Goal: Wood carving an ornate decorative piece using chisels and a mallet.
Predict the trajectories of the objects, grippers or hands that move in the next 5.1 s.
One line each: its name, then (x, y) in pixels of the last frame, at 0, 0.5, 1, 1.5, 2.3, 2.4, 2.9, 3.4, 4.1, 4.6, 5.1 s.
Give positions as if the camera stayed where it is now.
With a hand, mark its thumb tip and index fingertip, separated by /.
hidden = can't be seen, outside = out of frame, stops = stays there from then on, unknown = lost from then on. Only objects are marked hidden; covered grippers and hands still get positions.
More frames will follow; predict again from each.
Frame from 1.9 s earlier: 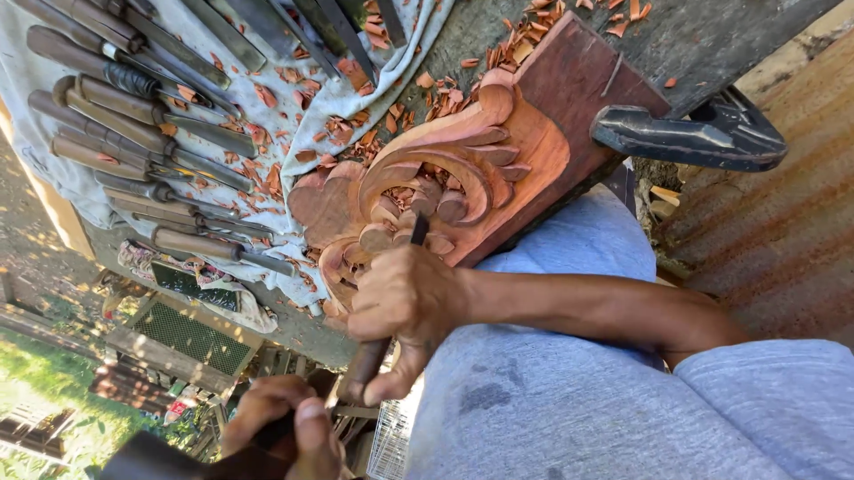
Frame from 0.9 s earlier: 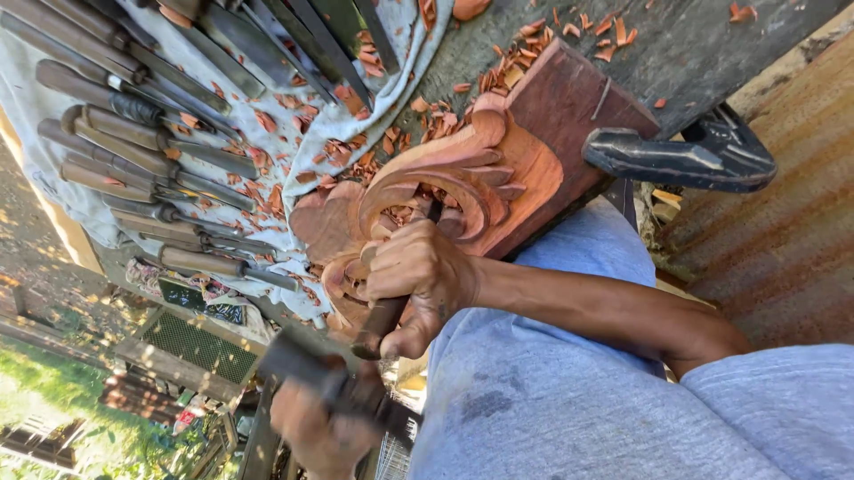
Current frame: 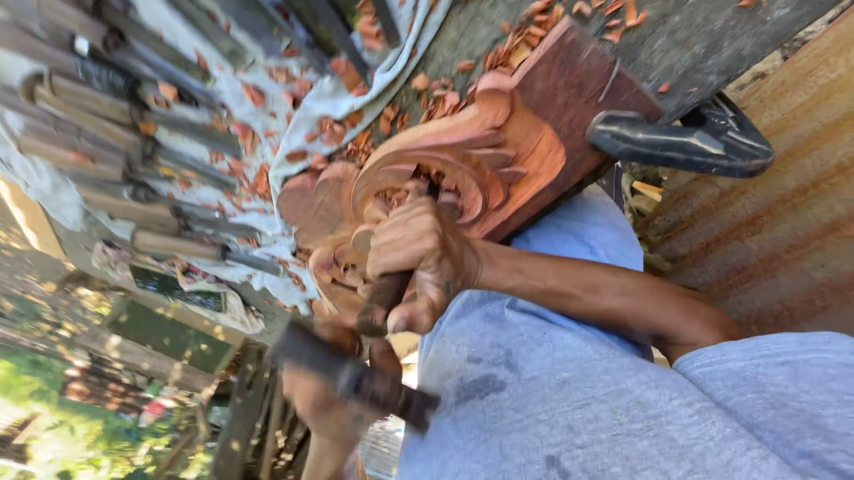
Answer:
black claw hammer: (350, 380) (370, 300) (349, 335) (306, 334) stops
dark-handled narrow chisel: (394, 273) (457, 262) (482, 313) (462, 411) outside (6, 112) outside outside outside outside hidden
narrow gouge with light brown handle: hidden (52, 237) (52, 237) (52, 237) (52, 237) (52, 237) (52, 237) (52, 237) (52, 237) (52, 237) (156, 280)
left hand: (378, 338)/(353, 351) (361, 347)/(340, 351) (345, 366)/(310, 357) (396, 310)/(383, 298) (375, 305)/(360, 301) (373, 301)/(359, 298) (360, 288)/(348, 283) (360, 287)/(347, 280) (348, 287)/(333, 279) (350, 285)/(335, 275) (318, 303)/(312, 309)
right hand: (391, 330)/(403, 284) (478, 268)/(477, 183) (494, 294)/(419, 242) (481, 415)/(440, 367) (20, 94)/outside (41, 81)/outside (33, 52)/outside (7, 155)/outside (24, 86)/outside (95, 188)/(7, 158) unknown

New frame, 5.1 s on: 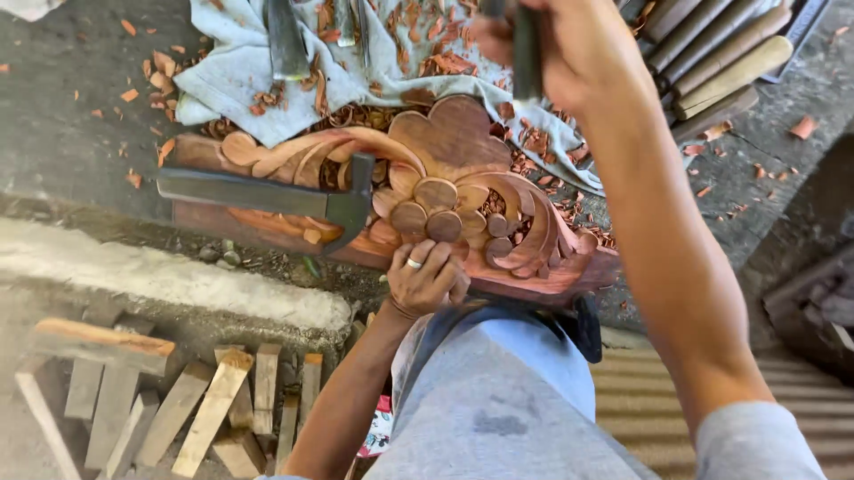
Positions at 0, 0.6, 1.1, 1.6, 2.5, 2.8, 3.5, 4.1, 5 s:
narrow gouge with light brown handle: (495, 154) (550, 334) (550, 308) (554, 298) (553, 291) (553, 288) (554, 286) (551, 287) (577, 302)
left hand: (457, 260)/(455, 259) (608, 395)/(559, 334) (609, 353)/(574, 302) (619, 336)/(579, 291) (617, 327)/(576, 279) (621, 326)/(584, 280) (622, 312)/(580, 273) (617, 316)/(574, 276) (621, 349)/(597, 303)

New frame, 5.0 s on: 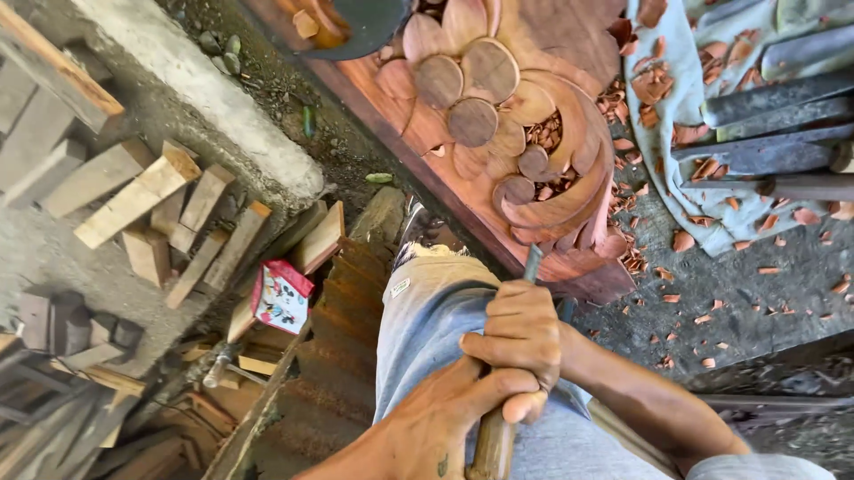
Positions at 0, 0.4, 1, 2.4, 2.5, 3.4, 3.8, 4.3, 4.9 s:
narrow gouge with light brown handle: (507, 373) (495, 351) (500, 349) (511, 318) (519, 332) (515, 362) (518, 353) (515, 352) (553, 439)
left hand: (509, 467)/(525, 393) (526, 457)/(515, 366) (543, 449)/(526, 356) (582, 471)/(525, 423) (574, 457)/(522, 446) (545, 461)/(519, 359) (550, 447)/(521, 355) (542, 439)/(519, 354) (518, 476)/(525, 410)
right hand: (506, 409)/(466, 334) (488, 374)/(454, 323) (503, 371)/(458, 328) (478, 330)/(465, 303) (502, 342)/(489, 320) (502, 365)/(468, 335) (511, 361)/(479, 333) (512, 356)/(485, 333) (516, 401)/(511, 372)

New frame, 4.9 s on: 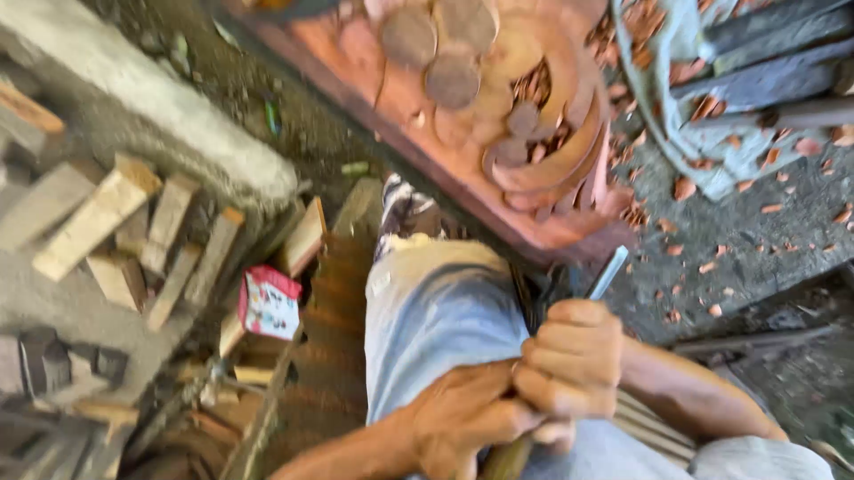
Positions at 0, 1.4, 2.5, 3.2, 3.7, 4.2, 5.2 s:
narrow gouge with light brown handle: (550, 380) (772, 452) outside outside outside hidden outside
left hand: (515, 422)/(519, 352) (552, 247)/(556, 210) unknown
right hand: (509, 346)/(501, 318) (850, 458)/(784, 399) outside outside outside unknown

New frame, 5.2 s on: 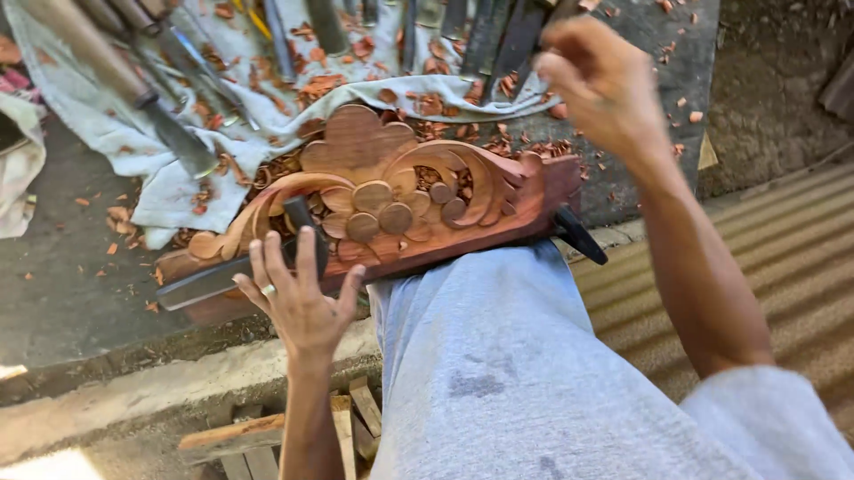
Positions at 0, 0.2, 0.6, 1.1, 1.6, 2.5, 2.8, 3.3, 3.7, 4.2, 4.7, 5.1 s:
wide gouge with long wooden handle: (127, 84) (127, 84) (127, 84) (127, 84) (127, 84) (127, 84) (127, 84) (127, 84) (127, 84) (127, 84) (309, 111) (451, 131)
left hand: (360, 266)/(306, 229) (360, 255)/(307, 222) (380, 235)/(365, 223) (571, 204)/(520, 173) (525, 233)/(505, 218) (457, 238)/(440, 218) (459, 222)/(440, 206) (450, 215)/(438, 199) (425, 210)/(412, 195) (423, 219)/(414, 199) (406, 212)/(390, 186) (413, 221)/(401, 199)
right hand: (551, 60)/(555, 44) (684, 157)/(688, 149) (573, 243)/(595, 197) (582, 243)/(600, 195) (578, 237)/(595, 191) (574, 224)/(595, 188) (569, 224)/(590, 189) (573, 247)/(594, 205) (549, 159)/(550, 126) (233, 33)/outside (308, 29)/outside (527, 100)/(500, 95)

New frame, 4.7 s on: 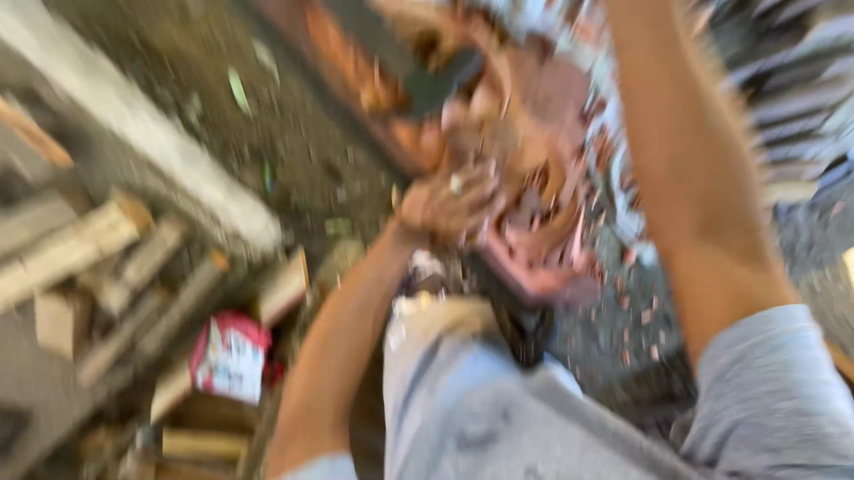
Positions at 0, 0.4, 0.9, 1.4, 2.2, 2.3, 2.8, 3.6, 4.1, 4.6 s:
wide gouge with long wooden handle: (578, 104) (680, 241) (492, 392) (481, 384) (484, 374) (484, 374) (483, 371) (479, 367) (474, 376) (480, 374)
left hand: (487, 224)/(501, 196) (482, 234)/(495, 212) (496, 403)/(478, 369) (484, 431)/(468, 386) (489, 421)/(475, 381) (489, 421)/(474, 382) (487, 417)/(473, 379) (481, 424)/(470, 389) (481, 479)/(456, 477) outside
right hand: (555, 12)/outside (685, 260)/(660, 230) (514, 394)/(493, 355) (503, 417)/(469, 371) (506, 414)/(471, 368) (505, 414)/(471, 368) (504, 411)/(470, 365) (499, 401)/(471, 354) stops

